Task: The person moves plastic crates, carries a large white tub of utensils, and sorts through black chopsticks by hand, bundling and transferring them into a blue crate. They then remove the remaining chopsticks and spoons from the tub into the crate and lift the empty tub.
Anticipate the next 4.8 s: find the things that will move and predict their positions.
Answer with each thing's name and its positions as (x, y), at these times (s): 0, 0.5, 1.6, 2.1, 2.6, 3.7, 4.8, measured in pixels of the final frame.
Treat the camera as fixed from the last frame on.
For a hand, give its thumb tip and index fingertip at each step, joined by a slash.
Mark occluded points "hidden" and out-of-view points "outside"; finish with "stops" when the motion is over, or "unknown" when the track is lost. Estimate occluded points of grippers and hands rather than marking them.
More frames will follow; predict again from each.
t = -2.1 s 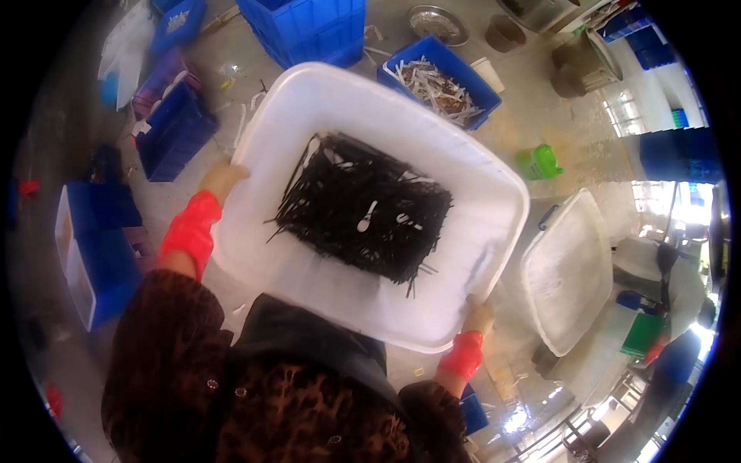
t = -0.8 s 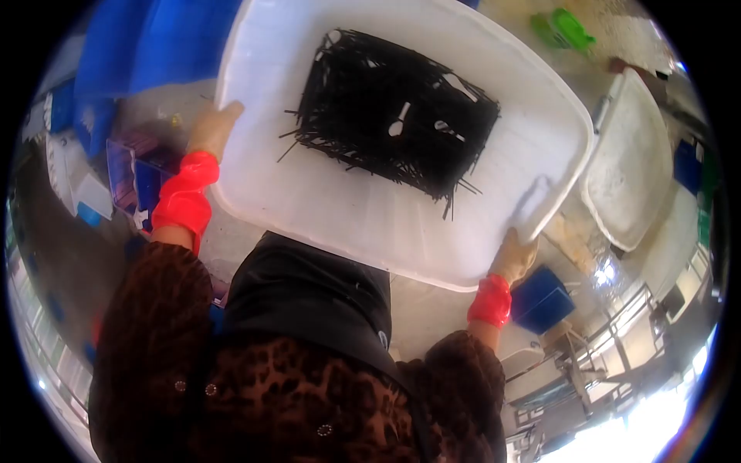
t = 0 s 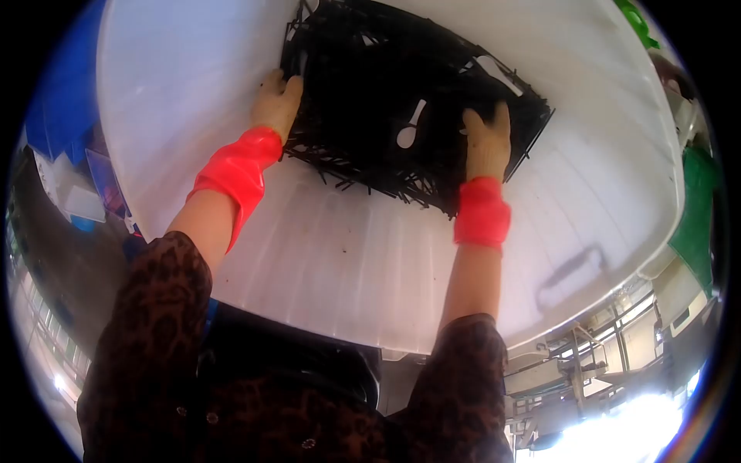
bundle of black chopsticks: (399, 106) (387, 107) (371, 96) (377, 78) (383, 93) (380, 104) (392, 97)
left hand: (296, 86)/(280, 83) (305, 67)/(288, 68) (314, 78)/(300, 73) (347, 55)/(345, 61) (346, 76)/(362, 88) (336, 91)/(300, 71) (374, 112)/(383, 93)
right hand: (479, 125)/(500, 119) (501, 179)/(495, 182) (445, 128)/(441, 130) (409, 110)/(403, 104) (414, 125)/(412, 117) (425, 149)/(426, 148) (413, 137)/(410, 121)

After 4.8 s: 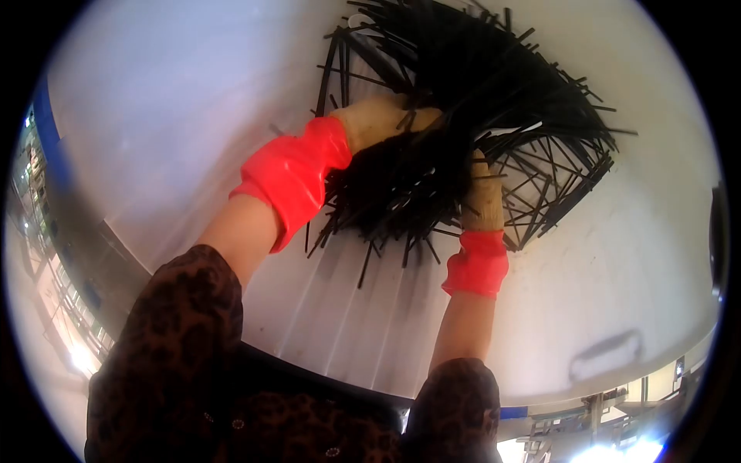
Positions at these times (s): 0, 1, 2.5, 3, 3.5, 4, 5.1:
bundle of black chopsticks: (440, 130) (403, 140) (369, 267) (364, 303) (441, 203) (498, 179) (164, 426)
left hand: (420, 145)/(431, 124) (394, 162)/(399, 136) (378, 279)/(401, 244) (385, 325)/(403, 267) (434, 237)/(449, 190) (493, 208)/(499, 157) (194, 420)/(195, 390)
right hand: (460, 176)/(458, 157) (446, 145)/(438, 141) (395, 270)/(408, 239) (400, 283)/(401, 268) (457, 215)/(464, 193) (516, 193)/(526, 163) (217, 440)/(214, 429)

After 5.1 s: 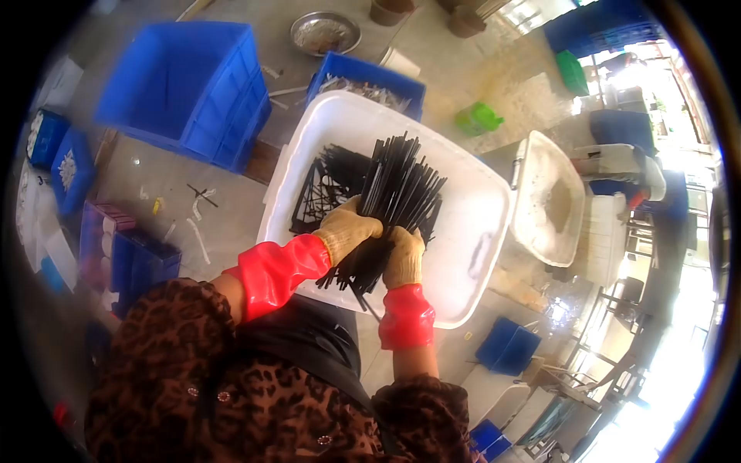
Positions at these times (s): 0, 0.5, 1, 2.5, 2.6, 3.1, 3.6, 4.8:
bundle of black chopsticks: (382, 215) (344, 276) (274, 172) (383, 138) hidden hidden hidden hidden
bundle of black chopsticks: hidden hidden hidden (441, 231) (441, 231) (427, 234) (384, 237) (380, 234)
left hand: (378, 239)/(374, 224) (352, 282)/(351, 264) (285, 179)/(293, 166) (433, 239)/(430, 247) (424, 249)/(417, 258) (397, 250)/(393, 267) (375, 241)/(367, 246) (382, 230)/(371, 233)
right hand: (398, 237)/(396, 228) (357, 281)/(356, 284) (309, 203)/(310, 189) (460, 254)/(456, 257) (467, 261)/(467, 266) (465, 235)/(470, 238) (395, 257)/(395, 248) (389, 233)/(393, 234)

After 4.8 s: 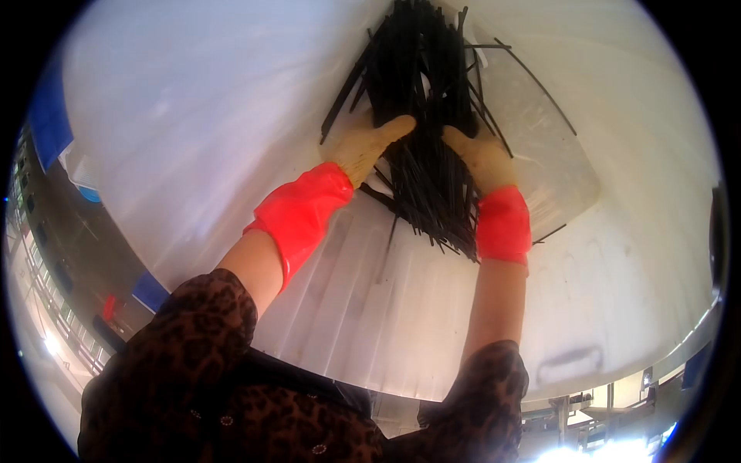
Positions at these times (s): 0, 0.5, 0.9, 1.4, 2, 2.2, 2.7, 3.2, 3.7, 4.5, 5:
bundle of black chopsticks: (424, 127) (455, 203) (435, 110) (350, 12) outside outside hidden (219, 35) (333, 47) outside (167, 239)
left hand: (418, 126)/(401, 114) (460, 214)/(459, 187) (440, 112)/(430, 90) outside/(193, 7) outside unknown
right hand: (454, 134)/(473, 131) (456, 221)/(453, 203) (435, 129)/(446, 111) (508, 240)/(538, 250) outside/(439, 9) outside unknown

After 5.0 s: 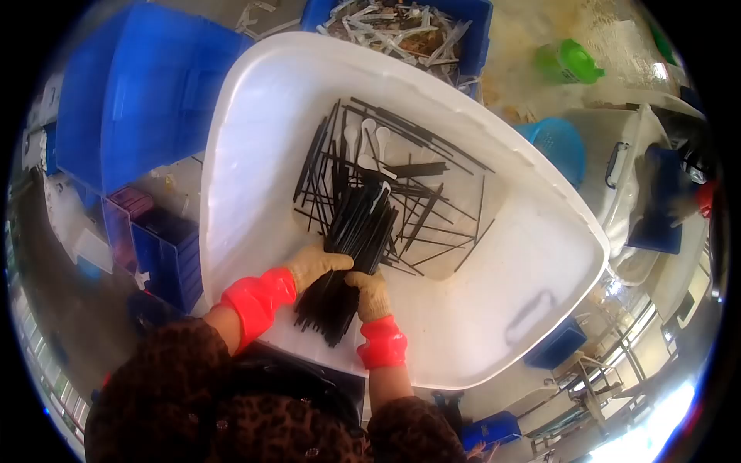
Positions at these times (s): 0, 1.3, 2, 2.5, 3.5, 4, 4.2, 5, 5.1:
large white plastic tub: (396, 211) (396, 211) (396, 211) (396, 211) (396, 211) (396, 211) (396, 211) (399, 230) (406, 229)
bundle of black chopsticks: (351, 260) outside outside (19, 234) hidden hidden hidden hidden hidden
small bunch of black chopsticks and white spoons: (382, 174) (382, 174) (382, 174) (382, 174) (382, 174) (382, 174) (382, 174) (354, 223) (356, 225)
left hand: (355, 271)/(355, 253) outside outside unknown
right hand: (350, 282)/(352, 267) outside/(229, 451) (191, 461)/(203, 455) (32, 255)/(34, 234) (52, 300)/(64, 288) (253, 436)/(251, 423) (299, 417)/(302, 400) (352, 404)/(345, 396) (365, 420)/(359, 412)

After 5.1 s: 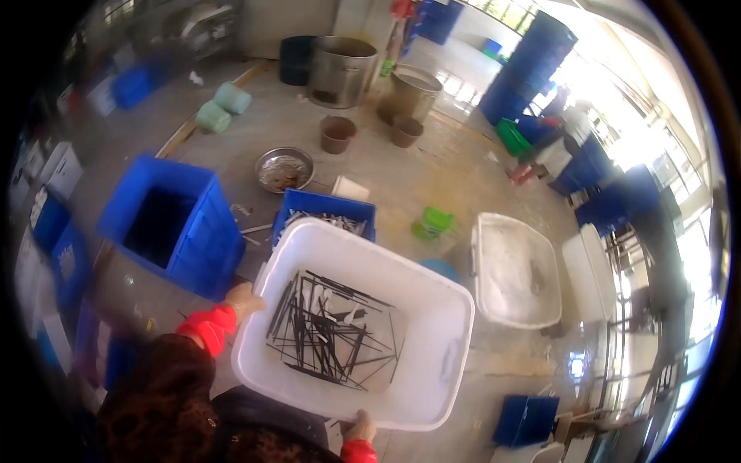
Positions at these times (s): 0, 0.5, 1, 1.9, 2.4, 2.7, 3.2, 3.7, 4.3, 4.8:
large white plastic tub: (353, 326) (395, 353) (422, 334) (377, 338) (362, 315) (370, 327) (370, 336) stops
small bunch of black chopsticks and white spoons: (326, 330) (373, 353) (428, 379) (403, 383) (402, 341) (404, 343) (410, 342) (421, 332) (419, 339) (426, 329)
left hand: (267, 313)/(260, 305) (376, 393)/(364, 366) (405, 393)/(390, 369) (312, 379)/(299, 363) (287, 302)/(280, 297) (299, 301)/(288, 297) (295, 293)/(279, 286) (296, 273)/(281, 261) (310, 277)/(298, 265) (313, 282)/(303, 273)
right hand: (363, 416)/(357, 416) (397, 460)/(389, 458) (418, 453)/(425, 447) (414, 438)/(407, 431) (370, 398)/(370, 396) (377, 389)/(371, 395) (396, 375)/(393, 375) (399, 354)/(395, 349) (387, 356)/(385, 355) (406, 343)/(405, 342)

